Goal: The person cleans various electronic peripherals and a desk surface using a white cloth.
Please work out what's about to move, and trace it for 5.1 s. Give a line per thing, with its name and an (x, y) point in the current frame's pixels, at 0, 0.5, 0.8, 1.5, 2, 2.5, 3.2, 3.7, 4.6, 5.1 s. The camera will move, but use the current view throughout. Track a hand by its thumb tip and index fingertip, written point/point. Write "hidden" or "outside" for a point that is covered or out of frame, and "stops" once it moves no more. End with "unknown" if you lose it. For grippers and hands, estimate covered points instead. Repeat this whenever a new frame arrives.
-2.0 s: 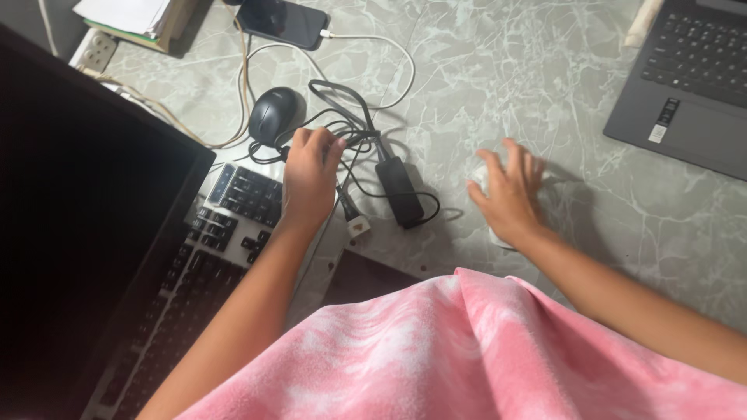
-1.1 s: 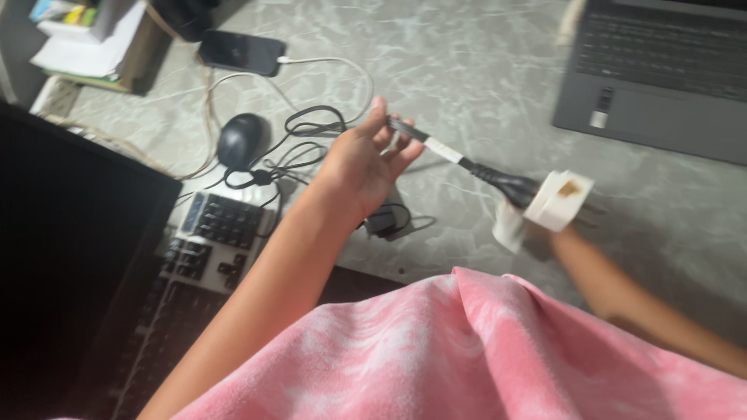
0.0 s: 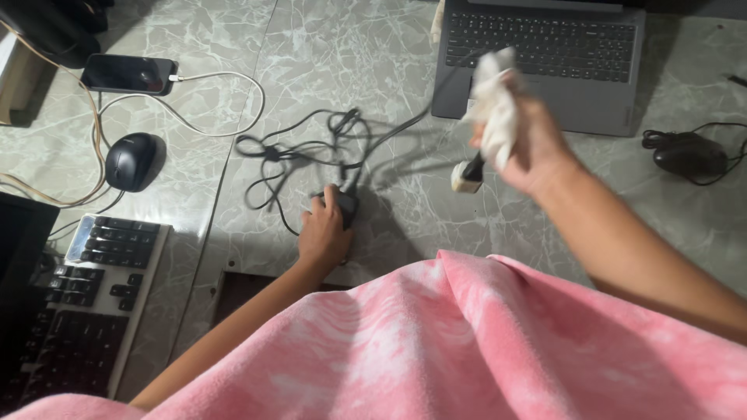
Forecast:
white cloth: (495, 105) (682, 67) (677, 76) (597, 48) (516, 37) (516, 167) (452, 169) (455, 145) (578, 98) (575, 106)
black laptop charger with cables: (341, 208) (264, 192) (267, 195) (272, 204) (272, 210) (274, 215) (294, 233) (290, 219) (281, 217) (283, 217)
left hand: (349, 232)/(334, 193) (271, 216)/(274, 175) (260, 212)/(272, 181) (411, 186)/(419, 169) (322, 151)/(338, 121) (374, 137)/(378, 157) (387, 132)/(397, 136) (417, 110)/(411, 104) (288, 28)/(305, 32) (299, 39)/(305, 37)
right hand: (502, 87)/(488, 92) (712, 37)/(681, 33) (706, 55)/(678, 53) (587, 22)/(586, 31) outside/(523, 4) (513, 143)/(503, 153) (442, 147)/(436, 148) (434, 108)/(438, 115) (577, 58)/(558, 66) (576, 64)/(560, 57)

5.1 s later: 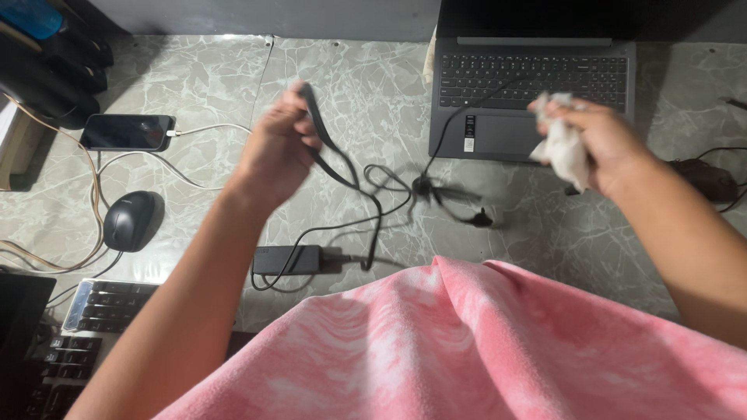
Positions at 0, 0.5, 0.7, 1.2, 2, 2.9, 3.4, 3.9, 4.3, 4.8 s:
white cloth: (563, 142) (500, 81) (500, 73) (499, 105) (551, 136) (673, 50) (485, 68) (419, 145) (423, 195) (424, 194)
black laptop charger with cables: (287, 260) (278, 270) (276, 266) (337, 294) (291, 266) (300, 279) (288, 257) (290, 252) (286, 255) (284, 250)
left hand: (302, 92)/(307, 89) (457, 196)/(469, 196) (444, 223)/(445, 214) (442, 189)/(419, 174) (522, 239)/(529, 237) (361, 215)/(345, 244) (190, 132)/(209, 159) (336, 136)/(337, 128) (350, 103)/(356, 122) (362, 141)/(371, 145)
right hand: (559, 105)/(544, 99) (506, 33)/(496, 29) (511, 30)/(501, 24) (500, 63)/(485, 54) (543, 98)/(535, 102) (685, 3)/(678, 9) (490, 26)/(482, 21) (401, 112)/(400, 118) (399, 144)/(393, 173) (409, 118)/(406, 173)

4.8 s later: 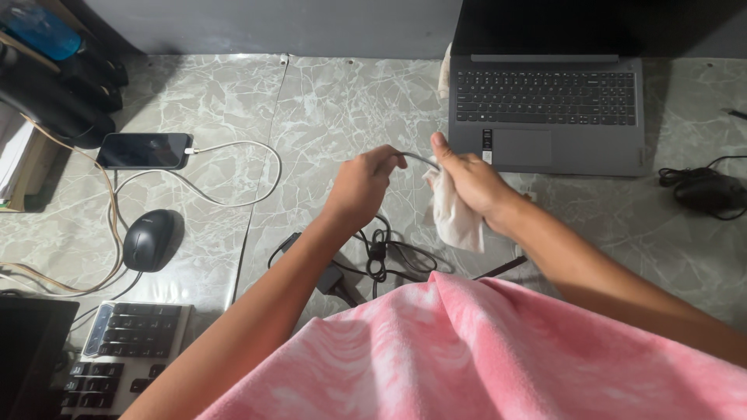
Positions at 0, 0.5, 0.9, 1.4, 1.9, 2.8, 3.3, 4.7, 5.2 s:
white cloth: (454, 210) (464, 213) (472, 182) (437, 181) (491, 155) (441, 171) (425, 173) (450, 132) (462, 141)
black laptop charger with cables: (317, 268) (307, 257) (309, 259) (303, 262) (304, 255) (299, 249) (299, 248) (297, 249) (322, 271)
left hand: (393, 160)/(399, 164) (436, 175)/(440, 173) (426, 180)/(437, 184) (435, 188)/(426, 187) (441, 217)/(429, 219) (424, 115)/(434, 116) (426, 124)/(439, 120) (444, 168)/(445, 192) (386, 203)/(383, 219)
right hand: (440, 138)/(434, 190) (466, 127)/(450, 185) (517, 131)/(484, 161) (434, 156)/(424, 171) (491, 142)/(489, 147) (451, 140)/(440, 158) (427, 140)/(410, 153) (463, 116)/(438, 120) (468, 127)/(455, 126)

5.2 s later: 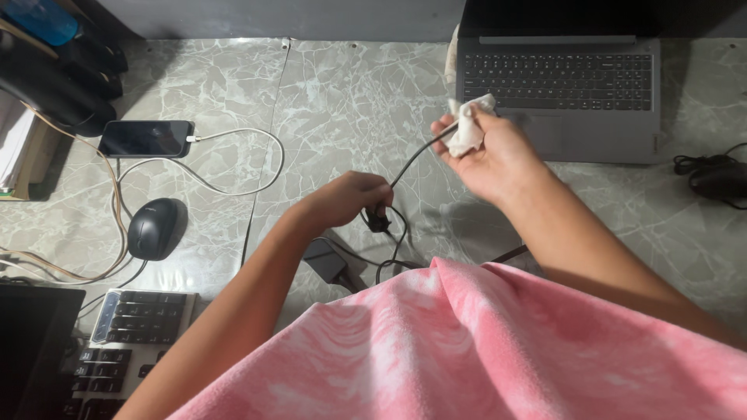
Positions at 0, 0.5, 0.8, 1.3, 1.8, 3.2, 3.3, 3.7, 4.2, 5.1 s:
white cloth: (469, 126) (463, 119) (490, 112) (455, 133) (434, 189) (474, 140) (481, 144) (452, 148) (430, 191) (430, 174)
black laptop charger with cables: (324, 260) (332, 266) (318, 250) (319, 252) (333, 265) (330, 262) (330, 261) (327, 264) (326, 259) (347, 245)
left hand: (390, 190)/(387, 207) (425, 147)/(440, 167) (430, 177)/(451, 164) (433, 162)/(435, 171) (386, 118)/(405, 132) (427, 154)/(433, 192) (419, 149)/(419, 185) (420, 169)/(419, 174) (398, 119)/(401, 124) (419, 150)/(398, 130)
right hand: (476, 111)/(462, 110) (467, 103)/(448, 105) (485, 106)/(478, 93) (460, 114)/(437, 118) (447, 156)/(422, 166) (477, 130)/(466, 146) (486, 139)/(476, 140) (462, 137)/(446, 122) (423, 139)/(403, 171) (420, 118)/(415, 154)

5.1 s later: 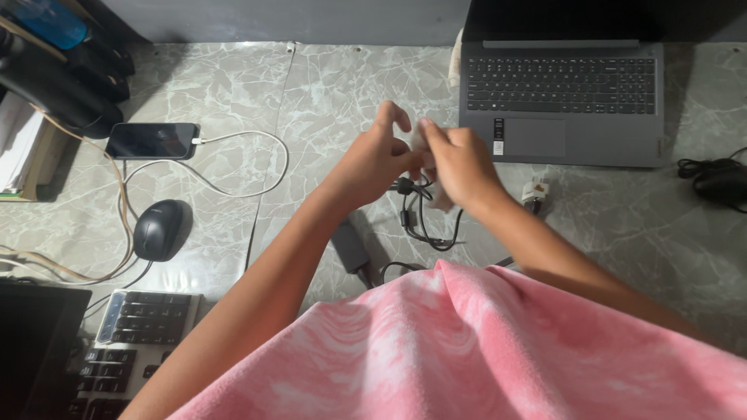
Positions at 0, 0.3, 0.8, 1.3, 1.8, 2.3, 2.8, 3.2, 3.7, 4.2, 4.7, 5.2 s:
white cloth: (432, 175) (464, 172) (442, 188) (456, 191) (475, 186) (506, 167) (486, 192) (485, 201) (444, 218) (445, 228) (445, 237) (457, 228)
black laptop charger with cables: (349, 245) (345, 238) (353, 245) (356, 246) (384, 220) (346, 209) (320, 216) (302, 223) (308, 226) (316, 229) (325, 231) (341, 228)
left hand: (421, 151)/(401, 131) (392, 150)/(381, 166) (411, 155)/(399, 171) (403, 155)/(392, 159) (399, 236)/(353, 222) (351, 237)/(332, 199) (326, 224)/(321, 195) (401, 189)/(397, 188) (407, 196)/(409, 193) (392, 207)/(391, 201) (393, 210)/(390, 203) (351, 254)/(341, 217)
right hand: (422, 119)/(418, 155) (447, 128)/(450, 162) (421, 139)/(433, 177) (429, 133)/(443, 174) (451, 110)/(479, 149) (478, 110)/(492, 144) (443, 155)/(466, 176) (449, 144)/(464, 183) (397, 171)/(411, 188) (405, 174)/(421, 212) (396, 191)/(420, 228) (408, 186)/(435, 207)

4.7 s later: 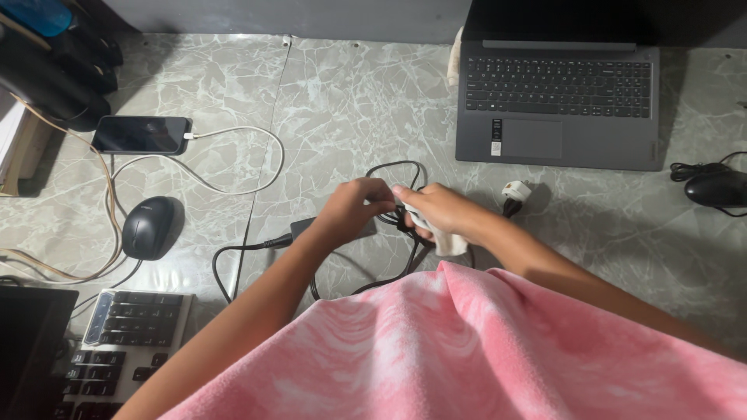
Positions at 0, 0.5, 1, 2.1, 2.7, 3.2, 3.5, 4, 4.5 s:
white cloth: (444, 237) (457, 228) (457, 213) (493, 264) (413, 204) (409, 161) (410, 101) (404, 101) (425, 146)
black laptop charger with cables: (321, 230) (337, 227) (278, 213) (242, 238) (261, 221) (246, 224) (248, 220) (249, 223) (243, 215)
left hand: (390, 209)/(388, 201) (347, 253)/(337, 214) (290, 228)/(273, 203) (389, 226)/(393, 201) (340, 104)/(339, 115) (315, 73)/(313, 71) (311, 61)/(298, 46) (308, 83)/(291, 61) (274, 135)/(259, 116)
right hand: (395, 189)/(418, 227) (407, 185)/(434, 206) (439, 183)/(435, 195) (468, 255)/(478, 262) (387, 210)/(409, 183) (394, 152)/(399, 154) (397, 88)/(404, 93) (397, 94)/(402, 76) (414, 131)/(412, 125)

